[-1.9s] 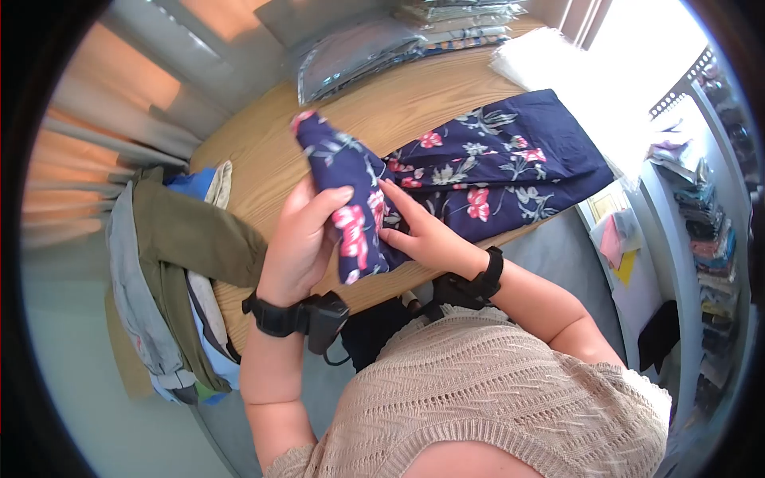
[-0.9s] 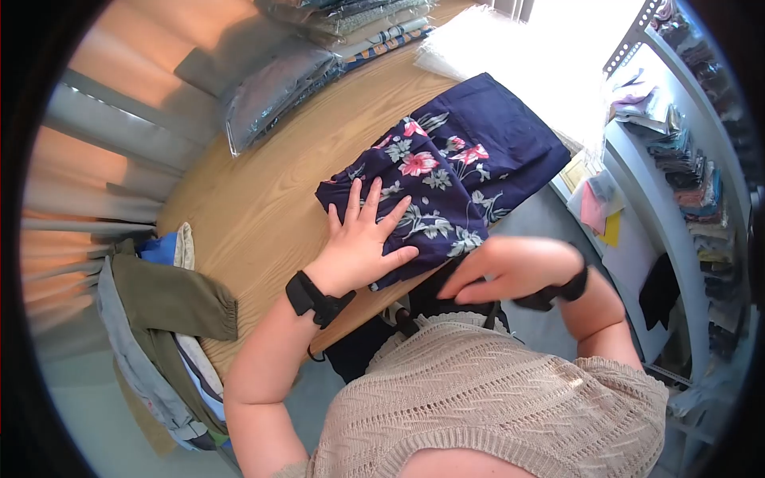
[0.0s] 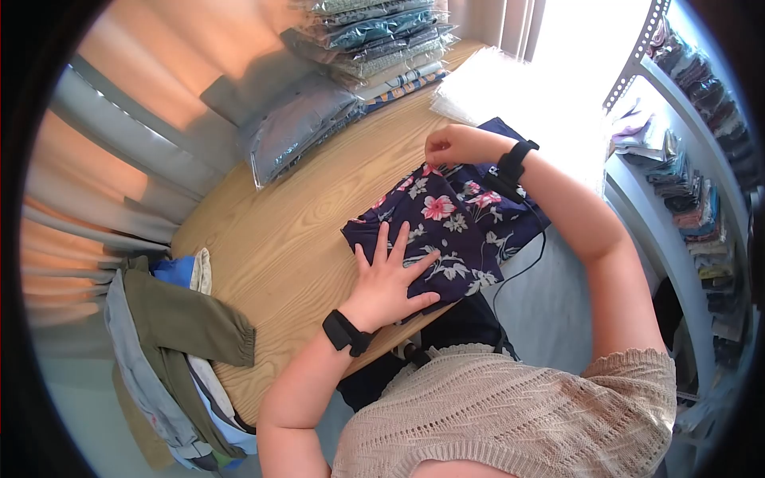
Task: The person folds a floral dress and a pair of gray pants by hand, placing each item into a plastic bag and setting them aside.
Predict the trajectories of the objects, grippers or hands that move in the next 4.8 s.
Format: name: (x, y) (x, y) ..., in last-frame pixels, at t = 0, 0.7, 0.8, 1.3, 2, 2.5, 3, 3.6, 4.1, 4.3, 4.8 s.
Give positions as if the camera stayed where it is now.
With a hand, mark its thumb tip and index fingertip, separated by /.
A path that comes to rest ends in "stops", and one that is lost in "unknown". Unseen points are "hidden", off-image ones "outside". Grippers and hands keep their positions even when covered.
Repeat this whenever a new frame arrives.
navy floral dress: (448, 215) (446, 216) (446, 217) (457, 209) (450, 222) (464, 191) (469, 203) (453, 244) (446, 279) (396, 188) (415, 224)
left hand: (434, 301)/(434, 256) (435, 302)/(435, 261) (435, 302)/(434, 261) (422, 283)/(415, 237) (370, 256)/(379, 254) (450, 212)/(448, 192) (483, 199)/(479, 164) unknown
right hand: (431, 157)/(433, 161) (426, 160)/(428, 159) (426, 157)/(429, 155) (458, 220)/(461, 210) (456, 298)/(451, 254) (492, 233)/(475, 233) (505, 217)/(486, 219) (480, 203)/(485, 184) (465, 254)/(458, 240) (472, 227)/(457, 205) (474, 260)/(468, 239)

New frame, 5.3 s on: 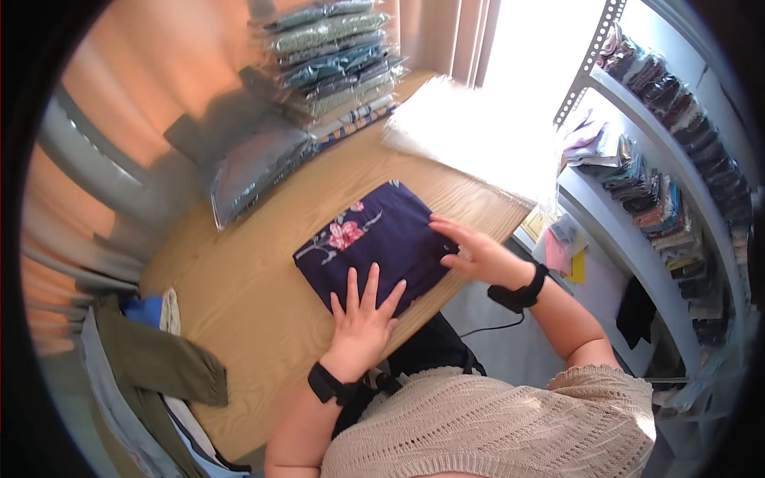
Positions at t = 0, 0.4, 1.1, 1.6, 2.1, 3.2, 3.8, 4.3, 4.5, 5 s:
navy floral dress: (377, 245) (371, 233) (371, 233) (371, 233) (371, 233) (445, 257) (461, 267) (467, 274) (468, 260) (428, 277)
clear plastic bag: hidden hidden (478, 139) (363, 208) (278, 328) (299, 335) (299, 335) (299, 335) (276, 342) (270, 367)
left hand: (392, 325)/(401, 286) (387, 306)/(394, 269) (389, 307)/(394, 269) (329, 308)/(329, 273) (248, 366)/(232, 341) (274, 398)/(259, 371) (450, 319)/(480, 291) (359, 391)/(348, 345) (311, 421)/(287, 388) (319, 412)/(289, 390)
right hand: (448, 257)/(438, 220) (506, 182)/(508, 182) (499, 174)/(502, 174) (363, 318)/(351, 303) (412, 272)/(405, 284) (501, 255)/(485, 247) (508, 274)/(485, 268) (496, 282)/(484, 279) (499, 274)/(493, 259) (471, 291)/(458, 277)

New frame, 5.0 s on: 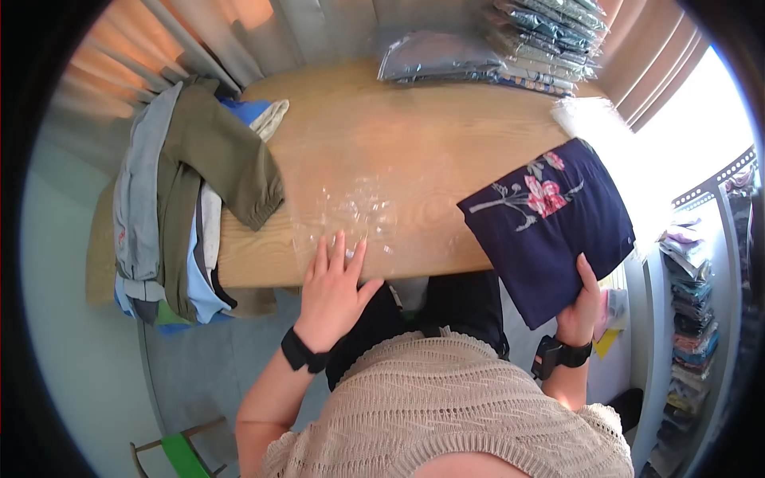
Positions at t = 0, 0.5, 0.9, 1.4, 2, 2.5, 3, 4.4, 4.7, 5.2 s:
navy floral dress: (550, 227) (509, 274) (506, 283) (440, 339) (436, 285) (439, 261) (404, 259) (333, 153) (339, 170) (339, 170)
clear plastic bag: (371, 203) (364, 214) (364, 209) (358, 191) (374, 188) (358, 191) (381, 236) (353, 189) (344, 219) (365, 232)
left hand: (373, 283)/(360, 243) (360, 289)/(366, 259) (367, 293)/(368, 259) (346, 259)/(359, 221) (347, 269)/(355, 226) (352, 276)/(374, 237) (417, 354)/(428, 341) (415, 324)/(396, 289) (297, 320)/(302, 324) (290, 273)/(295, 287)
right hand: (583, 257)/(574, 243) (554, 294)/(536, 278) (554, 302)/(536, 284) (499, 315)/(476, 307) (486, 274)/(466, 269) (470, 260)/(459, 247) (434, 265)/(417, 258) (356, 186)/(350, 184) (468, 234)/(463, 250) (479, 227)/(477, 244)

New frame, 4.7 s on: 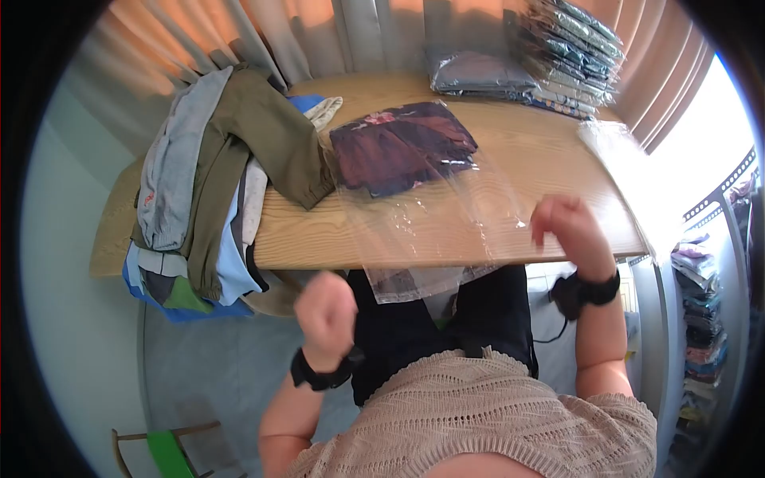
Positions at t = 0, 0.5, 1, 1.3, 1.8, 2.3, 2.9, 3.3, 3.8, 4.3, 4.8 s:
navy floral dress: (403, 147) (403, 147) (403, 147) (432, 183) (447, 174) (472, 157) (474, 200) (472, 200) (464, 201) (478, 167) (468, 172)
clear plastic bag: (418, 191) (433, 210) (444, 241) (444, 225) (457, 193) (505, 136) (478, 200) (473, 198) (465, 200) (480, 166) (467, 177)
left hand: (357, 291)/(358, 298) (346, 249)/(349, 264) (354, 272)/(368, 238) (371, 270)/(380, 255) (314, 160)/(332, 160) (345, 72)/(366, 94) (387, 222)/(399, 240) (374, 208)/(388, 232) (377, 207)/(384, 234) (456, 214)/(463, 174) (459, 242)/(463, 197)
right hand: (533, 208)/(526, 226) (528, 218)/(527, 233) (529, 246)/(527, 209) (517, 234)/(505, 225) (576, 160)/(559, 147) (608, 102)/(583, 112) (554, 228)/(540, 244) (559, 217)/(544, 236) (542, 220)/(546, 200) (475, 215)/(479, 185) (484, 231)/(473, 198)

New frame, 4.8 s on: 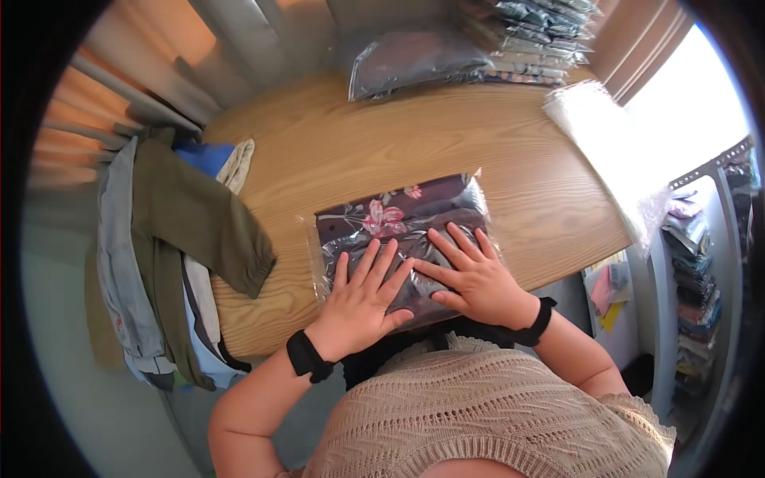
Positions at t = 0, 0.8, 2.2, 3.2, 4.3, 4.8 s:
navy floral dress: (404, 245) (398, 255) (407, 264) (397, 223) (425, 261) (426, 260)
clear plastic bag: (404, 247) (402, 257) (407, 266) (395, 225) (421, 262) (423, 260)
left hand: (409, 317)/(406, 261) (376, 305)/(390, 260) (353, 344)/(348, 312) (293, 249)/(280, 210) (317, 205)/(322, 219) (316, 204)/(323, 217)
right hand: (435, 299)/(418, 263) (450, 288)/(424, 262) (501, 305)/(491, 280) (499, 250)/(501, 183) (500, 256)/(502, 227) (501, 256)/(504, 226)

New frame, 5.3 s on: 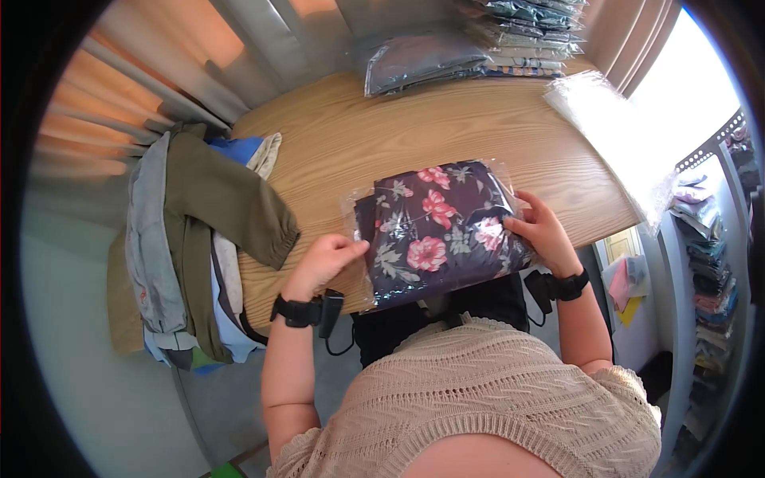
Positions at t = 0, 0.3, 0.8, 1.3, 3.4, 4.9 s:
navy floral dress: (440, 232) (480, 227) (511, 238) (511, 249) outside outside
clear plastic bag: (436, 232) (476, 229) (507, 240) (507, 250) outside outside
gray pants: (149, 239) (149, 239) (149, 239) (149, 239) (149, 239) (146, 219)
left hand: (362, 238)/(356, 256) (399, 258)/(386, 224) (434, 277)/(434, 243) (355, 270)/(358, 257) (341, 275)/(339, 270) (154, 197)/(156, 196)
right hand: (507, 221)/(511, 196) (569, 223)/(571, 208) (551, 275)/(523, 264) (551, 265)/(520, 262) outside (459, 123)/(452, 133)

